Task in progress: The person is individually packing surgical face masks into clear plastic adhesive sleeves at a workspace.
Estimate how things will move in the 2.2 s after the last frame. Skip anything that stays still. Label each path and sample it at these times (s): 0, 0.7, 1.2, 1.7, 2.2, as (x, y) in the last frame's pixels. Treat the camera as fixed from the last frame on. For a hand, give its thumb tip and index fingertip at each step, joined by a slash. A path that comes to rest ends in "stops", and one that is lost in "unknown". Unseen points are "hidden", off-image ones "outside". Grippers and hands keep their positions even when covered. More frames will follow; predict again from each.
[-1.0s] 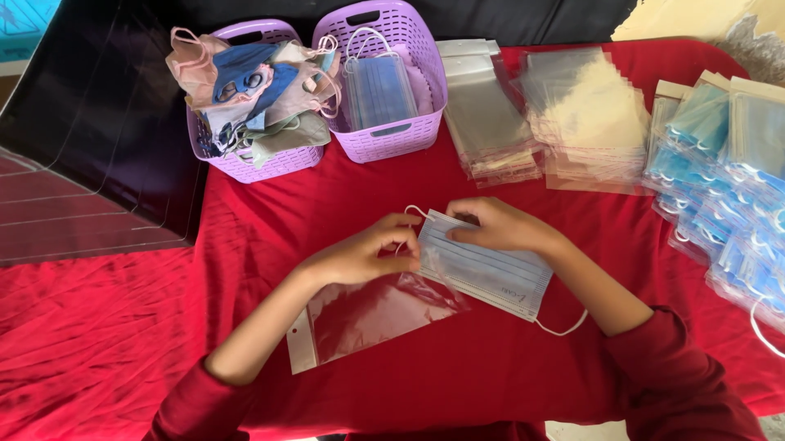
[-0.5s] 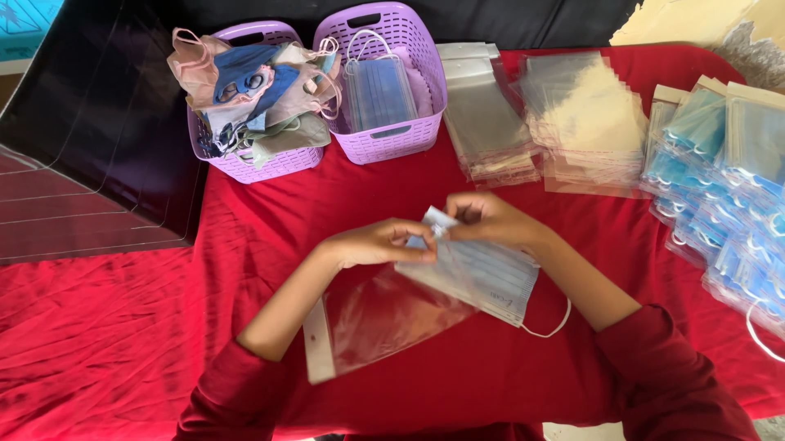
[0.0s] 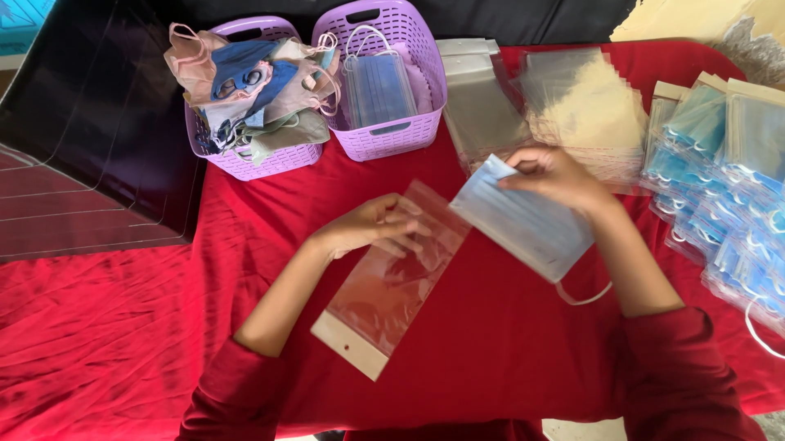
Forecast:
light blue surgical mask: (522, 218) (518, 232) (497, 241) (494, 250) (497, 252)
clear plastic sleeve with white header: (392, 279) (381, 266) (384, 273) (375, 271) (372, 267)
left hand: (417, 222)/(421, 216) (417, 247)/(430, 225) (420, 248)/(434, 226) (421, 240)/(432, 220) (418, 234)/(428, 218)
right hand: (497, 188)/(497, 176) (490, 210)/(481, 195) (467, 216)/(460, 200) (463, 230)/(460, 211) (462, 229)/(444, 203)

